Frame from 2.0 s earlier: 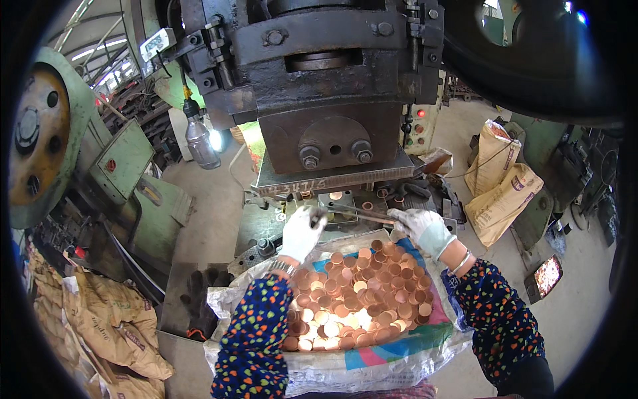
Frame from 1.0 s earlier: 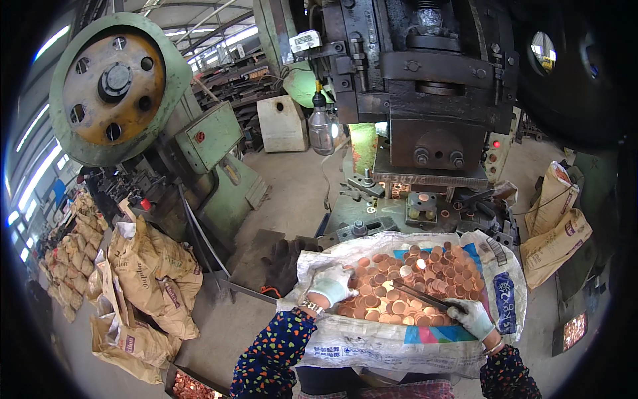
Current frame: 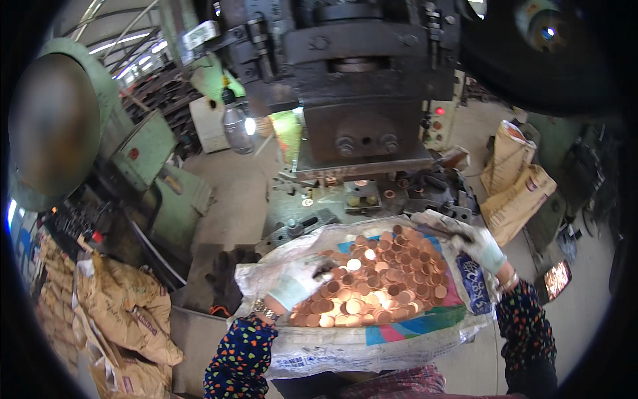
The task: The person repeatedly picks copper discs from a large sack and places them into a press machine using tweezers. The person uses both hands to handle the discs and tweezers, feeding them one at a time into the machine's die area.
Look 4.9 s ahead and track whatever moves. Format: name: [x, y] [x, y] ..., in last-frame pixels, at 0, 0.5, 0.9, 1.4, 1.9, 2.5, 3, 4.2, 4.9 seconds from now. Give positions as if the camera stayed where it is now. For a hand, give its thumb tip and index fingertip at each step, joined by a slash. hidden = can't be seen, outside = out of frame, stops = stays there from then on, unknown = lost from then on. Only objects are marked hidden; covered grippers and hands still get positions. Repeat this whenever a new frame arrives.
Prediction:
metal tweezers: [431, 229] [395, 183] [405, 187] [398, 190] [393, 264] [394, 284] [398, 281] [396, 184] [400, 188]
copper disc: hidden [345, 245] [355, 185] [359, 184] [359, 182] [359, 182] hidden [360, 181] hidden
left hand: [330, 277]/[333, 265] [345, 243]/[343, 241] [348, 186]/[339, 185] [356, 187]/[350, 184] [308, 282]/[309, 268] [311, 297]/[298, 278] [314, 299]/[301, 289] [338, 243]/[336, 237] [356, 183]/[343, 185]
right hand: [455, 240]/[452, 229] [417, 188]/[415, 179] [429, 196]/[426, 186] [422, 200]/[419, 192] [426, 271]/[421, 261] [428, 295]/[426, 285] [430, 292]/[429, 284] [424, 192]/[421, 181] [427, 197]/[423, 188]

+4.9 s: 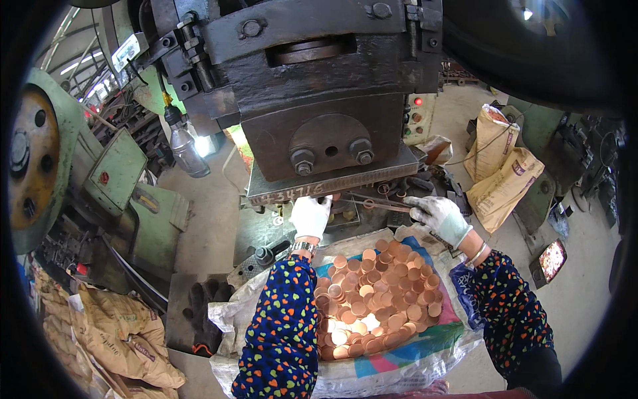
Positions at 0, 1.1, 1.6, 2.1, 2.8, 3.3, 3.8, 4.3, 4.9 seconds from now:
metal tweezers: [381, 203] [379, 300] [378, 294] [387, 264] [388, 167] [380, 186] [368, 204] [370, 255] [383, 254]
copper disc: hidden hidden [321, 287] [309, 270] [314, 221] [331, 185] [333, 174] [333, 174] hidden
left hand: [331, 198]/[316, 200] [287, 331]/[273, 313] [321, 296]/[316, 287] [306, 279]/[300, 269] [306, 223]/[303, 219] [333, 178]/[320, 181] [323, 218]/[319, 210] [355, 241]/[351, 225] [396, 238]/[391, 223]
right hand: [413, 212]/[408, 200] [419, 311]/[411, 300] [416, 305]/[412, 292] [426, 284]/[419, 271] [402, 171]/[399, 161] [411, 195]/[406, 185] [401, 214]/[395, 204] [396, 267]/[389, 256] [393, 265]/[387, 255]

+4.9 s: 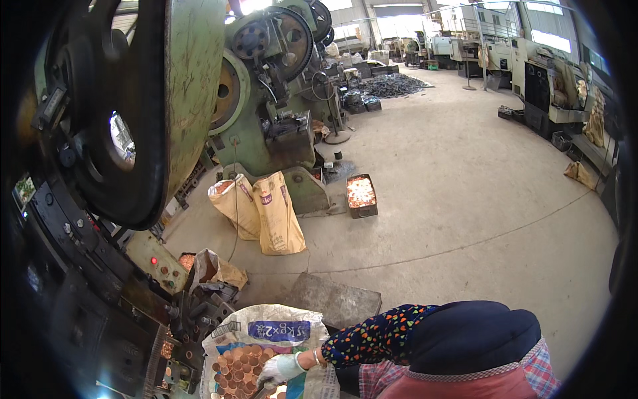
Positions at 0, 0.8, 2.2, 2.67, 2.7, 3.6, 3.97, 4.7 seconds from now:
metal tweezers: [258, 390] hidden [195, 363] [192, 357] [192, 358] [188, 365] [189, 366] outside
left hand: [246, 380]/[232, 375] outside [184, 380]/[184, 394] [178, 380]/[182, 390] [180, 380]/[182, 390] outside outside outside
right hand: [272, 387]/[262, 386] [252, 370]/[238, 367] [212, 350]/[202, 344] [208, 346]/[198, 340] [210, 347]/[200, 341] [205, 353]/[198, 347] [210, 352]/[201, 346] outside

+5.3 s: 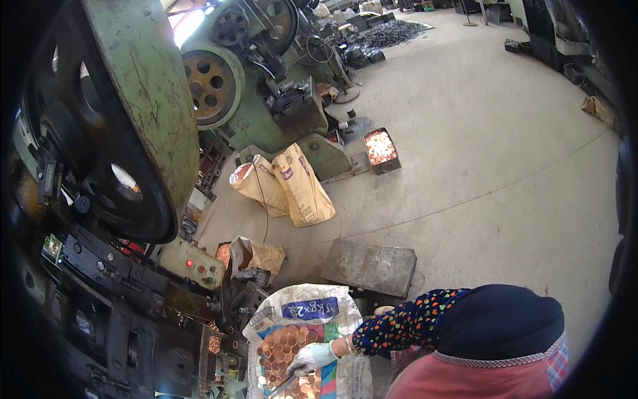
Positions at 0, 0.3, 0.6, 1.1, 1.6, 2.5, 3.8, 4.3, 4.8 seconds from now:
metal tweezers: [282, 386] [284, 367] [266, 361] [239, 349] [231, 340] [236, 350] [284, 381] [292, 382] [275, 372]
copper disc: hidden hidden hidden hidden [239, 391] [219, 367] [212, 363] stops
left hand: [301, 370]/[289, 371] [296, 362]/[284, 364] outside outside [237, 396]/[233, 396] [228, 377]/[220, 375] outside outside/[296, 398] outside
right hand: [300, 375]/[290, 375] [297, 367]/[281, 363] [303, 367]/[286, 363] [257, 335]/[246, 331] [240, 333]/[231, 327] [251, 340]/[245, 333] [302, 369]/[294, 366] [308, 370]/[304, 365] [294, 360]/[282, 359]

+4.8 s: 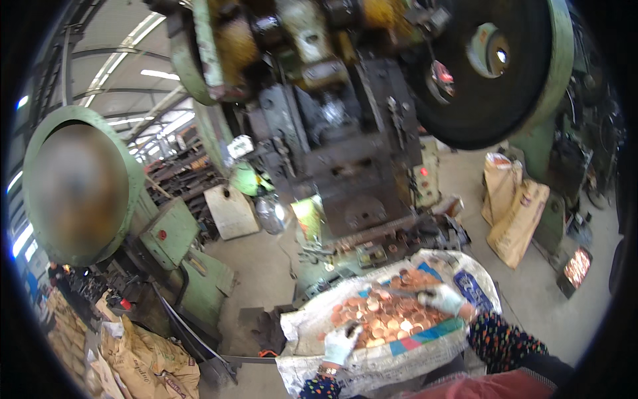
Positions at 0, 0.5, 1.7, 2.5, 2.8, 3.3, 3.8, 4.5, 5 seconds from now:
metal tweezers: [401, 292] [393, 238] [390, 252] [388, 289] [388, 296] [397, 291] [394, 244] stops
copper disc: hidden [350, 289] [367, 243] [367, 243] [368, 243] [368, 242] [368, 242] hidden hidden
copper disc: hidden hidden hidden hidden hidden hidden [359, 296] [367, 245] [368, 244]
left hand: [361, 329]/[356, 324] [346, 293]/[343, 290] [365, 268]/[362, 264] [368, 318]/[365, 309] [366, 315]/[363, 308] [356, 309]/[355, 304] [356, 300]/[355, 300] [367, 244]/[356, 251] [368, 246]/[360, 247]
right hand: [421, 300]/[416, 292] [409, 239]/[407, 234] [413, 254]/[411, 250] [413, 303]/[410, 291] [411, 310]/[408, 302] [421, 304]/[419, 298] [415, 248]/[412, 240] [418, 242]/[415, 235] [413, 243]/[411, 237]

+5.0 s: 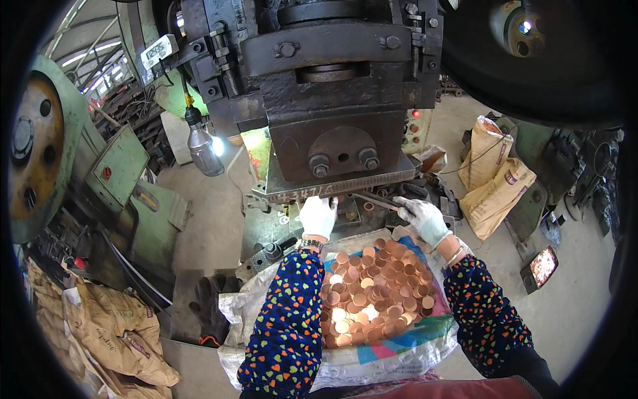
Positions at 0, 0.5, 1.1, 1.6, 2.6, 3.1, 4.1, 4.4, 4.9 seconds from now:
metal tweezers: [378, 200] [377, 194] [382, 185] [379, 204] [363, 240] [361, 289] [380, 241] [373, 196] [377, 195]
copper disc: hidden hidden hidden hidden hidden hidden [309, 293] [311, 263] [325, 204]
left hand: [337, 199]/[326, 198] [324, 247]/[321, 235] [339, 243]/[334, 226] [353, 227]/[341, 202] [325, 316]/[324, 292] [323, 308]/[320, 291] [308, 295]/[307, 285] [307, 264]/[305, 257] [321, 204]/[314, 203]
right hand: [400, 211]/[396, 200] [390, 197]/[388, 190] [390, 186]/[393, 184] [404, 217]/[401, 207] [388, 248]/[384, 237] [394, 305]/[390, 292] [412, 257]/[405, 245] [396, 207]/[392, 195] [401, 205]/[398, 194]

